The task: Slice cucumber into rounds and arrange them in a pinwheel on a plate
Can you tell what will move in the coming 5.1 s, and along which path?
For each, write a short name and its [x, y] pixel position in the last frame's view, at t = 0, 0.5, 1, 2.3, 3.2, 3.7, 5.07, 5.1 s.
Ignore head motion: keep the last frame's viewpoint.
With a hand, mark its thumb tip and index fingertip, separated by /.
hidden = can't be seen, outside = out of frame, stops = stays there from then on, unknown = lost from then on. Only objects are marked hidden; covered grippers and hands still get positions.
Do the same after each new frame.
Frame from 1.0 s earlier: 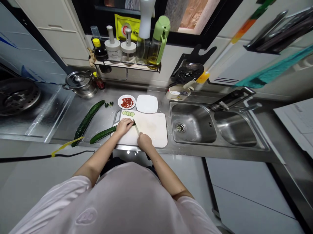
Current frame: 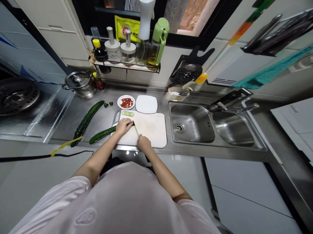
steel kitchen knife with black handle: [137, 132] [136, 128] [137, 131] [137, 130] [138, 133] [139, 135] [148, 132] [148, 132]
right hand: [141, 140]/[139, 139] [139, 135]/[137, 133] [140, 139]/[139, 137] [139, 137]/[138, 135] [142, 143]/[141, 141] [143, 146]/[142, 144] [153, 139]/[154, 132] [153, 139]/[154, 132]

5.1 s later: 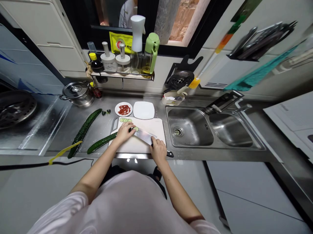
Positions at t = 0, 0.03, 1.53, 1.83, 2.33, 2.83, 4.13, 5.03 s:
steel kitchen knife with black handle: [147, 138] [147, 138] [151, 140] [151, 140] [150, 140] [147, 137] [138, 135] [136, 135]
round cucumber slice: [136, 129] [136, 129] [132, 121] stops
left hand: [136, 129]/[136, 127] [136, 130]/[136, 128] [131, 121]/[131, 120] [132, 123]/[131, 121] [132, 122]/[131, 120] [127, 125]/[127, 125] [130, 130]/[131, 129] [130, 130]/[131, 129]
right hand: [152, 145]/[152, 138] [152, 146]/[152, 138] [156, 149]/[156, 142] [156, 149]/[156, 142] [155, 148]/[156, 142] [152, 144]/[152, 141] [141, 142]/[141, 143] [139, 142]/[139, 141]

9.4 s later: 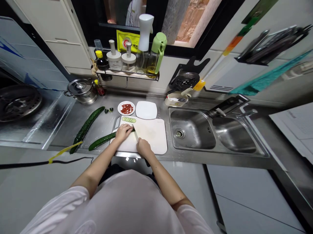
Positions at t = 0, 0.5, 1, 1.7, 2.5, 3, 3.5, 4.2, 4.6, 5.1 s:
steel kitchen knife with black handle: [136, 136] [136, 136] [135, 134] [136, 134] [136, 136] [135, 133] [135, 136] [137, 138] [138, 140] [139, 143]
right hand: [140, 143]/[138, 142] [140, 143]/[139, 142] [139, 141]/[137, 139] [139, 142]/[138, 140] [140, 145]/[138, 143] [138, 142]/[137, 140] [139, 144]/[138, 142] [141, 148]/[139, 147] [142, 150]/[140, 149] [143, 152]/[142, 151]

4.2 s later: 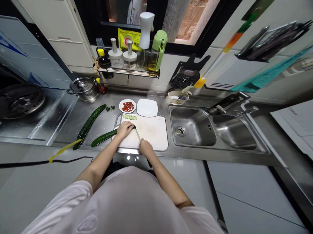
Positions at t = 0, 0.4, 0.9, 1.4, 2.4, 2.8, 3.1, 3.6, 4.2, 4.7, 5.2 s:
steel kitchen knife with black handle: [138, 135] [139, 137] [141, 140] [145, 133] [151, 135] [152, 135] [151, 135] [151, 135] [151, 135] [147, 129] [141, 129]
round cucumber slice: hidden hidden hidden hidden [142, 128] [137, 119] stops
left hand: [133, 126]/[134, 125] [133, 126]/[134, 126] [133, 126]/[134, 126] [131, 126]/[131, 123] [141, 127]/[142, 127] [135, 119]/[136, 117] [135, 118]/[137, 116] [136, 117]/[136, 117] [135, 117]/[134, 116] [130, 125]/[131, 124] [133, 126]/[134, 126]
right hand: [142, 144]/[141, 143] [143, 147]/[142, 145] [144, 148]/[143, 147] [150, 141]/[150, 136] [156, 141]/[157, 132] [157, 143]/[159, 136] [157, 143]/[158, 136] [157, 143]/[158, 137] [157, 143]/[158, 136] [150, 137]/[150, 137] [143, 135]/[143, 135]

